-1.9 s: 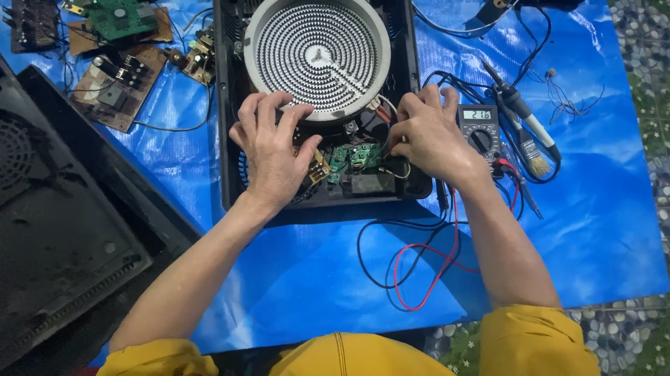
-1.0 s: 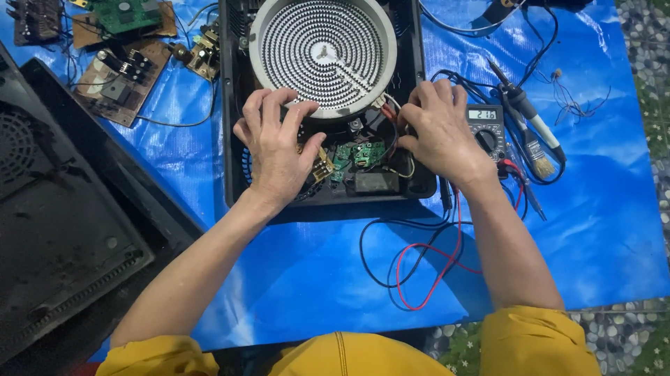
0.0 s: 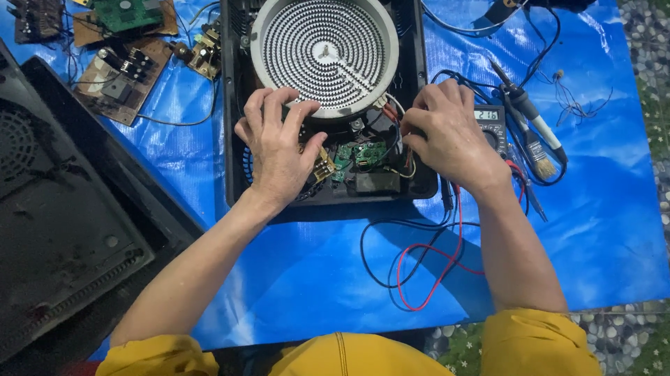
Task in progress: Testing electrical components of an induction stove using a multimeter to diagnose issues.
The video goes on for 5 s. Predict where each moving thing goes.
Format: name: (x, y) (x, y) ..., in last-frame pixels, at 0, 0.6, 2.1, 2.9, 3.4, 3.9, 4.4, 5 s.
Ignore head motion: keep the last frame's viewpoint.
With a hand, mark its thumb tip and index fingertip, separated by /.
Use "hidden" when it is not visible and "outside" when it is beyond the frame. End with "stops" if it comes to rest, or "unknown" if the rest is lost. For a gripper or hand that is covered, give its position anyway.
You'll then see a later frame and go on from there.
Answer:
thin black stove wire: (399, 139) (377, 156) hidden hidden hidden hidden (370, 133) (356, 146)
left hand: (323, 133)/(314, 110) (322, 135)/(315, 109) (365, 169)/(361, 167) (362, 168)/(362, 165) (362, 165)/(359, 167) (361, 168)/(357, 170) (307, 117)/(304, 114) (330, 142)/(325, 137)
right hand: (406, 144)/(408, 138) (380, 167)/(381, 161) (373, 167)/(384, 159) (374, 168)/(379, 164) (374, 170)/(382, 161) (368, 170)/(380, 162) (380, 140)/(378, 136) (361, 150)/(359, 143)

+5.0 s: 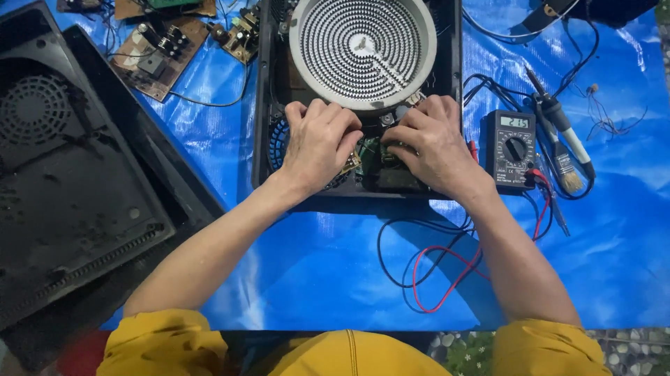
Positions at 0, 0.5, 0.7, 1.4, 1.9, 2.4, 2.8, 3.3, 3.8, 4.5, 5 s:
thin black stove wire: (383, 142) (384, 145) (388, 139) (383, 144) (389, 135) (385, 142) (388, 137) (386, 138) (404, 126) (400, 126) (398, 128)
right hand: (389, 147)/(387, 139) (382, 145)/(388, 140) (388, 143)/(391, 137) (385, 143)/(386, 139) (394, 138)/(394, 135) (387, 144)/(388, 139) (391, 139)/(392, 136) (392, 138)/(393, 136) (407, 130)/(414, 128) (400, 130)/(411, 131) (397, 131)/(406, 131)

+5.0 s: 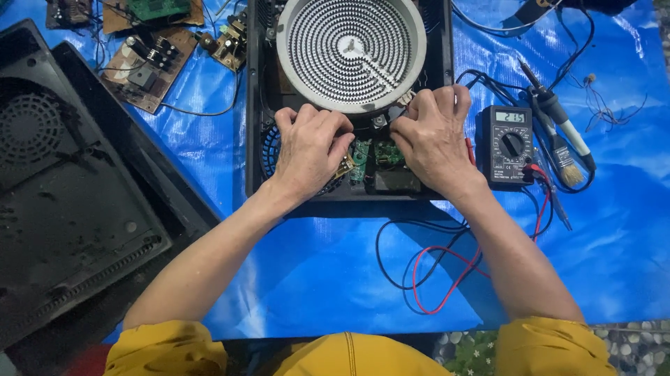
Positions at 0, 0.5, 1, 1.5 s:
thin black stove wire: (390, 128) (392, 128) (382, 137) (376, 142)
right hand: (390, 131)/(399, 131) (394, 131)/(402, 131) (385, 137)/(390, 137) (381, 142)/(382, 139)

